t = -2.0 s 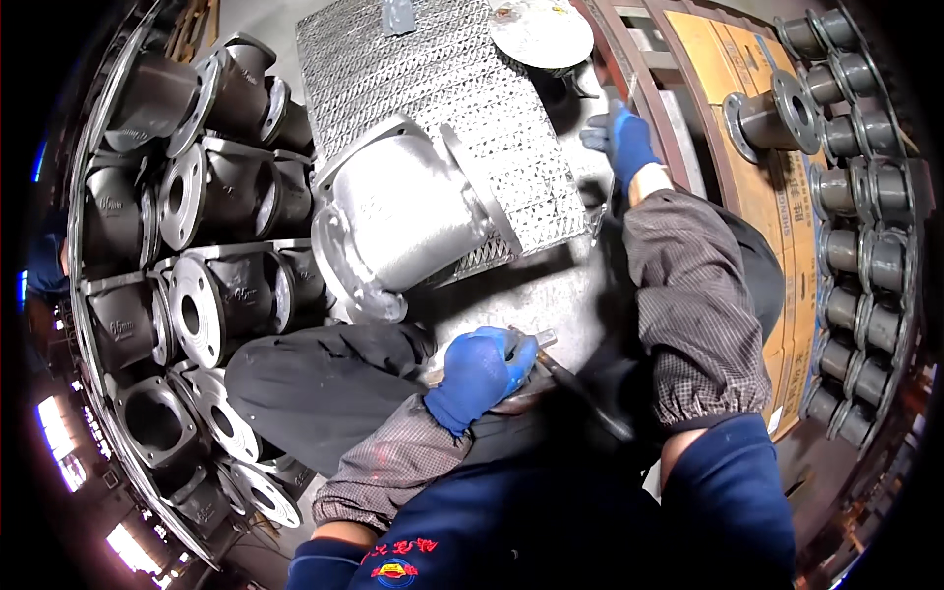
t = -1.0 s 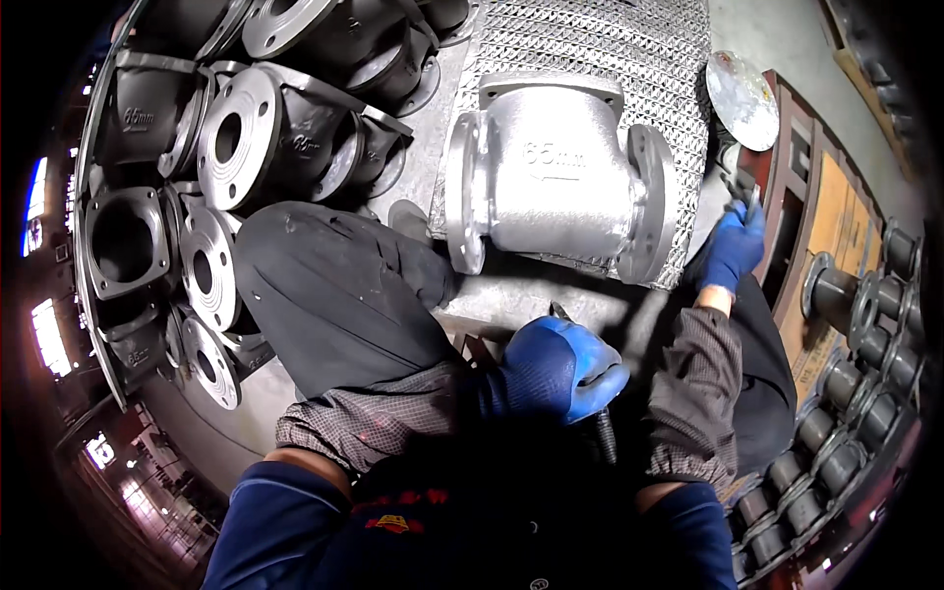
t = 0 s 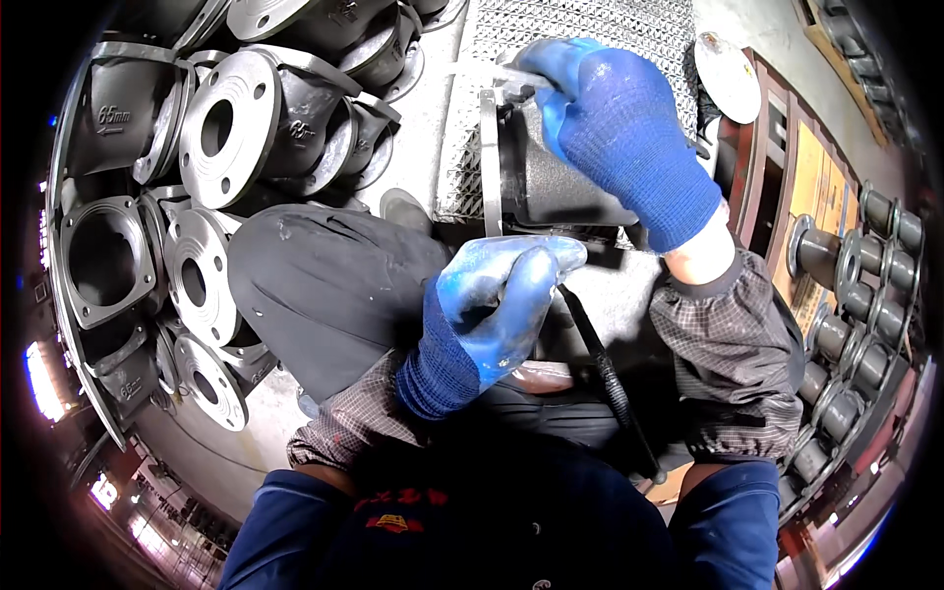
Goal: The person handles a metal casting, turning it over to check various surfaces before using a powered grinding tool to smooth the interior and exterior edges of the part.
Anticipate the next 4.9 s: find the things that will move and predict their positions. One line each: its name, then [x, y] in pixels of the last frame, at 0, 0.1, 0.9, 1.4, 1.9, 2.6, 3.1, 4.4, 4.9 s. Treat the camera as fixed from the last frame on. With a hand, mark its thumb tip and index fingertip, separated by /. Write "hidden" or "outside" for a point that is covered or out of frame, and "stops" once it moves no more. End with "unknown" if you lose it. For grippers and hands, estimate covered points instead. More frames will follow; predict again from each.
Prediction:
thin metal scraper blade: [504, 74] [512, 66] [487, 82] [535, 37] [524, 64] hidden hidden [693, 60] [740, 146]
left hand: [538, 260]/[565, 258] [534, 259]/[560, 237] [527, 260]/[550, 241] [544, 282]/[561, 255] [536, 271]/[562, 240] [549, 282]/[575, 247] [556, 278]/[575, 282] [533, 264]/[562, 263] [579, 266]/[599, 235]
right hand: [555, 82]/[532, 56] [556, 82]/[536, 59] [540, 90]/[523, 67] [556, 83]/[550, 55] [544, 71]/[531, 55] [545, 55]/[538, 40] [537, 60]/[552, 58] [769, 109]/[742, 81] [723, 148]/[719, 142]

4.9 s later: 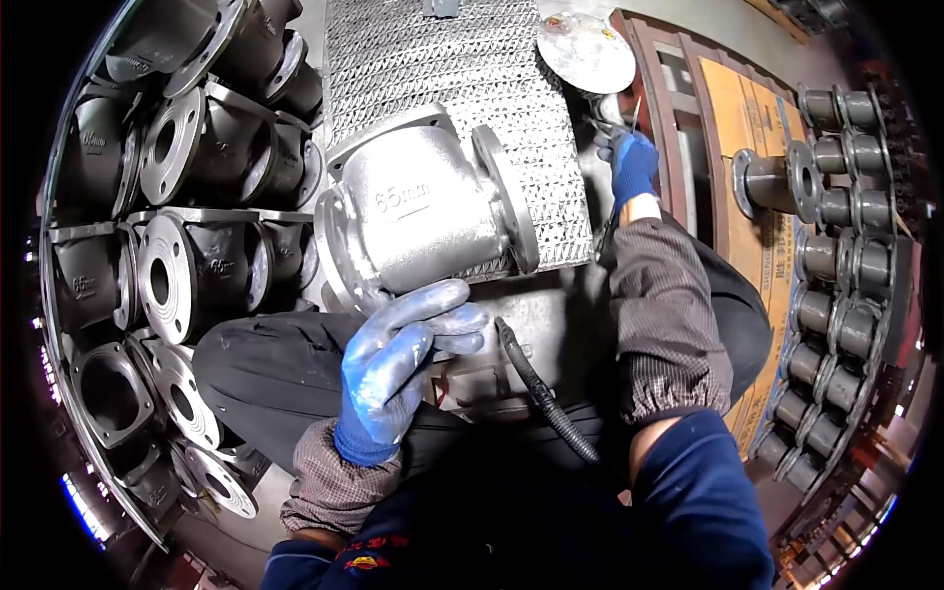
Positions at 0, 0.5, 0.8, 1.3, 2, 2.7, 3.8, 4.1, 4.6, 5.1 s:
silver flanged valve casting: [419, 206] [419, 206] [419, 206] [419, 206] [419, 235] [384, 236] [371, 228] [385, 227] [402, 233] [377, 245]
thin metal scraper blade: [636, 117] hidden hidden hidden hidden [502, 163] hidden hidden [529, 179] [504, 156]
left hand: [417, 330]/[446, 289] [429, 299]/[478, 261] [440, 320]/[476, 282] [237, 268]/[263, 236] [289, 204]/[332, 184] [263, 199]/[289, 184] [449, 242]/[446, 192] [381, 329]/[381, 313] [275, 225]/[312, 212] [244, 217]/[270, 189]
right hand: [618, 127]/[613, 122] [654, 117]/[638, 122] [468, 239]/[459, 187] [573, 153]/[568, 142] [528, 175]/[506, 179] [486, 173]/[469, 189] [486, 213]/[480, 199] [491, 208]/[481, 197] [505, 178]/[484, 180] [474, 160]/[456, 178]

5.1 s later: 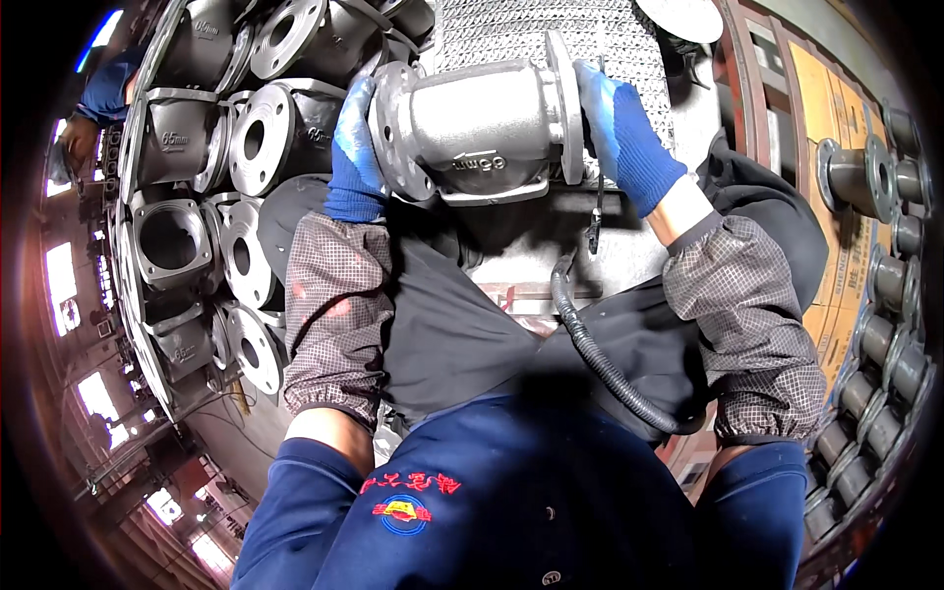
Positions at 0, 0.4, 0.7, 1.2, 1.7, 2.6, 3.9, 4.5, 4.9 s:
silver flanged valve casting: [476, 125] [478, 113] [492, 111] [506, 104] [513, 128] [536, 113] stops
pneumatic die grinder with ribbed hose: [562, 274] [562, 274] [562, 274] [582, 282] [510, 252] [539, 178] [593, 163] [600, 161] [533, 175]
thin metal scraper blade: [602, 68] hidden hidden hidden hidden hidden hidden hidden [561, 199]
left hand: [356, 83]/[383, 69] [359, 59]/[392, 55] [385, 69]/[393, 48] [385, 47]/[410, 42] [423, 112]/[426, 91] [503, 124]/[561, 156] [606, 175]/[611, 189] [606, 176]/[622, 198] [396, 107]/[421, 91]
right hand: [574, 63]/[557, 85] [586, 35]/[561, 55] [636, 83]/[626, 88] [566, 271]/[581, 271] [595, 303]/[551, 252] [514, 209]/[507, 236] [568, 221]/[584, 204] [574, 229]/[591, 211] [540, 231]/[539, 210]

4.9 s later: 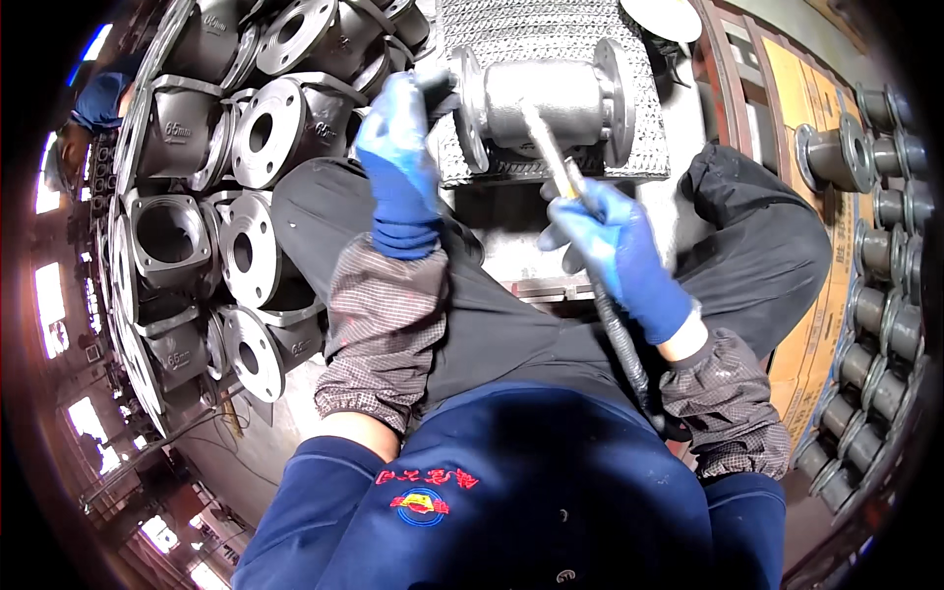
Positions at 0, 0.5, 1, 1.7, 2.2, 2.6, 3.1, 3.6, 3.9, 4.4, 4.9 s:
silver flanged valve casting: [546, 103] [546, 103] [546, 103] [542, 104] [524, 132] [495, 131] [458, 125] [475, 111] [471, 105] [448, 60] [450, 54]
pneumatic die grinder with ribbed hose: [550, 153] [508, 161] [517, 163] [670, 92] [624, 104] [606, 75] [510, 129] [431, 147] [569, 86] [546, 55] [459, 100]
thin metal scraper blade: [575, 177] [526, 177] [533, 177] [705, 83] [666, 80] [634, 80] [574, 99] [484, 138] [619, 66] [595, 61] [635, 43]
left hand: [423, 87]/[444, 75] [379, 103]/[416, 89] [374, 108]/[413, 90] [447, 78]/[465, 68] [462, 92]/[429, 63] [415, 96]/[416, 78] [369, 92]/[387, 80] [378, 84]/[392, 74] [383, 48]/[401, 44] [365, 14]/[386, 16] [361, 16]/[372, 16]
right hand: [559, 206]/[553, 191] [505, 206]/[504, 206] [517, 202]/[517, 199] [670, 84]/[662, 86] [619, 98]/[607, 100] [598, 82]/[593, 89] [517, 154]/[510, 169] [446, 185]/[436, 202] [564, 102]/[546, 111] [567, 76]/[556, 90] [490, 119]/[487, 122]

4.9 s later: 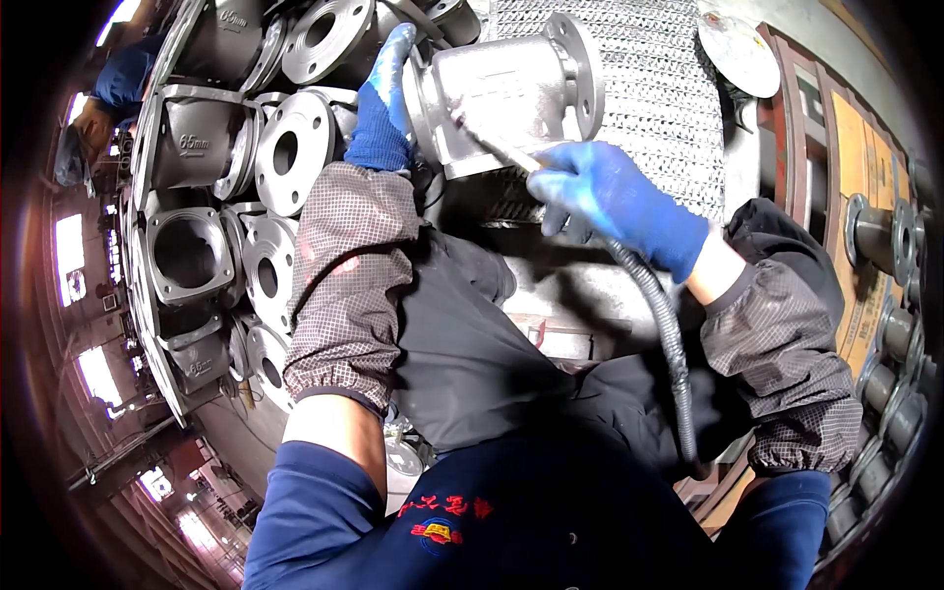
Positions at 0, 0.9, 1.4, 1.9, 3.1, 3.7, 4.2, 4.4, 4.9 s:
silver flanged valve casting: [499, 100] [564, 108] [625, 133] [609, 165] [531, 165] [540, 152] [614, 157] [626, 154] [581, 171]
pneumatic die grinder with ribbed hose: [504, 150] [748, 84] [740, 105] [704, 91] [687, 70] [655, 94] [718, 139] [728, 145] [684, 153]
thin metal scraper blade: [720, 131] [805, 116] [772, 121] [751, 116] [725, 107] [692, 152] [738, 173] [747, 180] [707, 176]
left hand: [394, 30]/[409, 26] [545, 47]/[502, 20] [670, 243]/[704, 186] [517, 75]/[544, 75] [412, 106]/[473, 90] [405, 121]/[445, 122] [513, 103]/[534, 103] [548, 104]/[563, 94] [501, 131]/[518, 104]
right hand: [538, 184]/[533, 175] [769, 137]/[729, 115] [736, 128]/[725, 128] [713, 126]/[681, 106] [663, 103]/[660, 110] [648, 142]/[645, 149] [712, 161]/[697, 162] [723, 165]/[708, 172] [681, 172]/[665, 188]

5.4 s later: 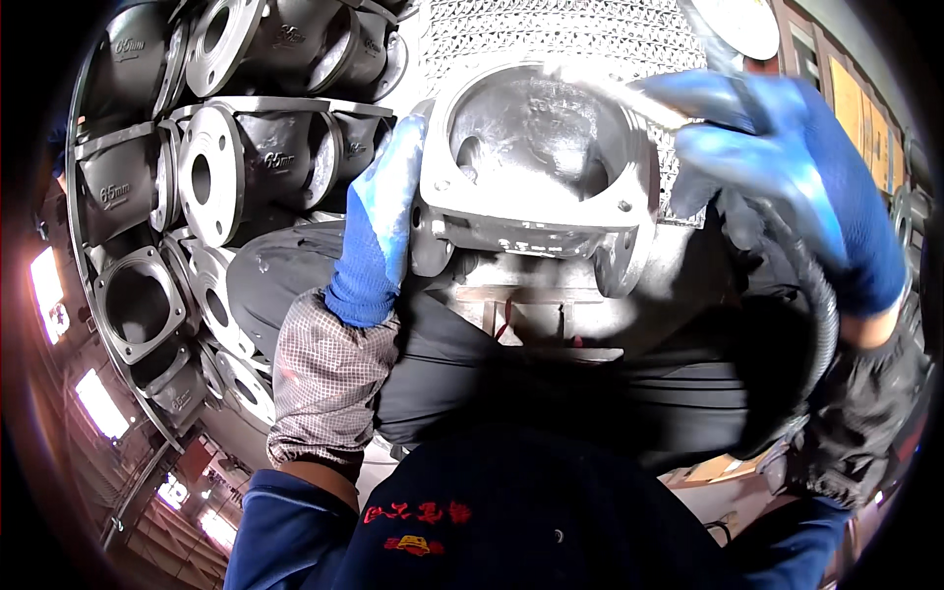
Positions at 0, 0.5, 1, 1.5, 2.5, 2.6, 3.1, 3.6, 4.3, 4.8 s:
pneumatic die grinder with ribbed hose: [627, 97] [521, 137] [514, 144] [520, 134] [535, 115] [533, 112] [520, 144] [533, 138] [526, 151] [531, 134]
thin metal scraper blade: [711, 44] [504, 107] [499, 121] [511, 104] [533, 73] [532, 68] [503, 120] [510, 113] [511, 133] [511, 110]
left hand: [433, 164]/[429, 113] [444, 179]/[430, 120] [445, 169]/[434, 109] [438, 161]/[439, 119] [457, 168]/[436, 106] [448, 167]/[431, 106] [435, 175]/[434, 121] [436, 162]/[437, 117] [440, 164]/[437, 122] [441, 168]/[434, 129]
right hand: [697, 150]/[671, 109] [538, 142]/[536, 124] [553, 138]/[539, 119] [554, 134]/[557, 123] [573, 108]/[580, 96] [569, 108]/[574, 96] [557, 138]/[550, 125] [566, 131]/[570, 113] [561, 140]/[565, 133] [564, 119]/[568, 101]

